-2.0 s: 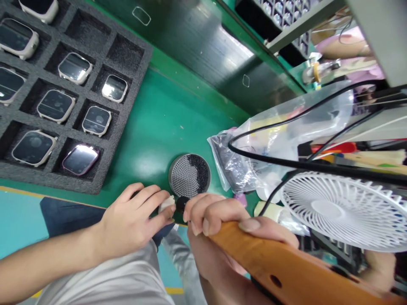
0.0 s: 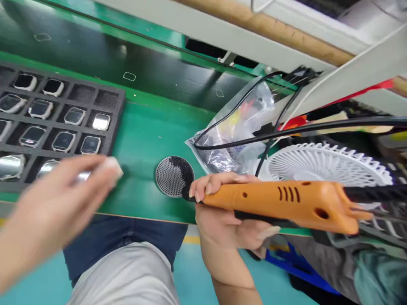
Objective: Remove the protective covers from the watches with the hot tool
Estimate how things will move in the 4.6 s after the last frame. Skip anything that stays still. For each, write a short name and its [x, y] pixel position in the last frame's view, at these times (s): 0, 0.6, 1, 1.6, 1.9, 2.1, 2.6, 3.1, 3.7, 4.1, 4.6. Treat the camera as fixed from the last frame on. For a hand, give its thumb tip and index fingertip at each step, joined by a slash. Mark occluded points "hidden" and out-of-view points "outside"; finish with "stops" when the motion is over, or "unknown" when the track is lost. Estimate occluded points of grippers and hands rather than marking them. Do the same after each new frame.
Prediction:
orange electric hand tool: [280, 203] [248, 190] [238, 202] [207, 199] [192, 194] [192, 194] [190, 199] [224, 197] [241, 188] [228, 195] [202, 194]
white smartwatch with dark screen: [109, 169] [154, 203] [155, 203] [154, 204] [154, 204] [154, 204] [154, 204] [155, 205] [155, 201] [157, 204] [157, 204]
left hand: [117, 200]/[130, 180] [154, 212]/[162, 204] [152, 212]/[164, 203] [152, 214]/[163, 203] [153, 214]/[163, 203] [153, 214]/[162, 203] [152, 214]/[162, 202] [148, 217]/[163, 201] [158, 212]/[160, 200] [159, 216]/[164, 206] [159, 216]/[163, 205]
right hand: [283, 232]/[240, 180] [256, 213]/[220, 174] [278, 223]/[230, 181] [221, 192]/[194, 182] [195, 196]/[187, 180] [195, 191]/[189, 181] [196, 203]/[180, 187] [250, 216]/[208, 176] [280, 215]/[212, 172] [258, 210]/[216, 176] [212, 213]/[190, 178]

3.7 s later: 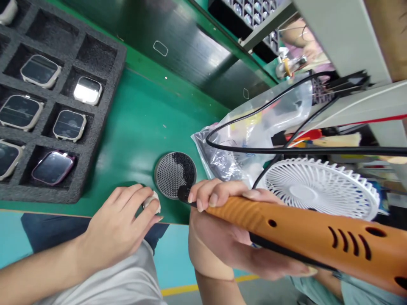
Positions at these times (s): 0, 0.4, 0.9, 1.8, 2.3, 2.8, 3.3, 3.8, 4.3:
orange electric hand tool: [299, 231] [303, 257] [259, 247] [236, 251] [303, 233] [284, 226] [285, 231] [290, 247] [258, 247]
left hand: [155, 215]/[157, 202] [155, 219]/[162, 209] [155, 220]/[161, 207] [155, 218]/[159, 209] [156, 220]/[160, 204] [149, 216]/[158, 203] [148, 216]/[159, 204] stops

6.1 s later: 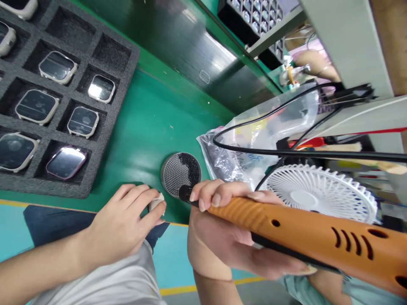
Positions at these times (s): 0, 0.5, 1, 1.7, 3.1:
orange electric hand tool: [299, 233] [299, 261] [268, 246] [257, 250] [209, 209]
grey foam tray of dark-screened watches: [54, 95] [54, 95] [54, 95] [54, 95] outside
left hand: [158, 217]/[165, 204] [158, 217]/[165, 206] [159, 217]/[165, 204] [158, 217]/[162, 207] [37, 41]/[32, 6]

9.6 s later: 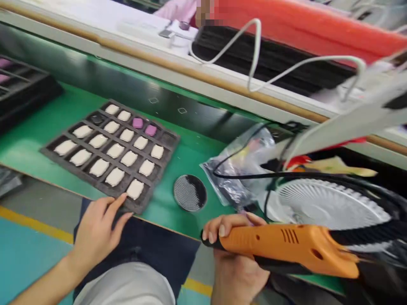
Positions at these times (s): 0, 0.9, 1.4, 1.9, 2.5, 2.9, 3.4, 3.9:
orange electric hand tool: [280, 244] [279, 244] [285, 221] [236, 205] [223, 203] [211, 207] [203, 203] [202, 215]
grey foam tray of white and purple watches: [113, 152] [134, 146] stops
white watch case: [135, 189] [151, 175] [156, 176] [171, 213] [172, 211] stops
left hand: [128, 214]/[127, 194] [154, 181]/[151, 173] [159, 186]/[160, 171] [166, 223]/[177, 216] [171, 224]/[179, 215] [173, 220]/[180, 216] [172, 221]/[179, 217] [174, 226]/[179, 215]
right hand: [254, 252]/[248, 218] [304, 270]/[268, 224] [283, 234]/[257, 204] [256, 216]/[229, 196] [229, 205]/[221, 194] [231, 217]/[221, 203] [219, 216]/[208, 200] [213, 219]/[199, 222]

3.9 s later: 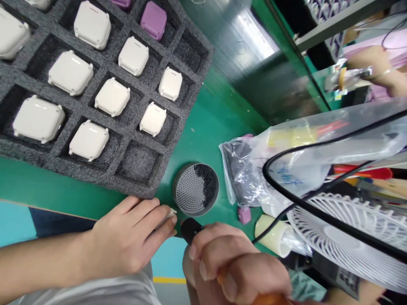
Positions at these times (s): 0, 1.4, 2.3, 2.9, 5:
orange electric hand tool: [238, 284] [232, 290] outside outside [259, 300]
right hand: outside/[224, 284] outside unknown

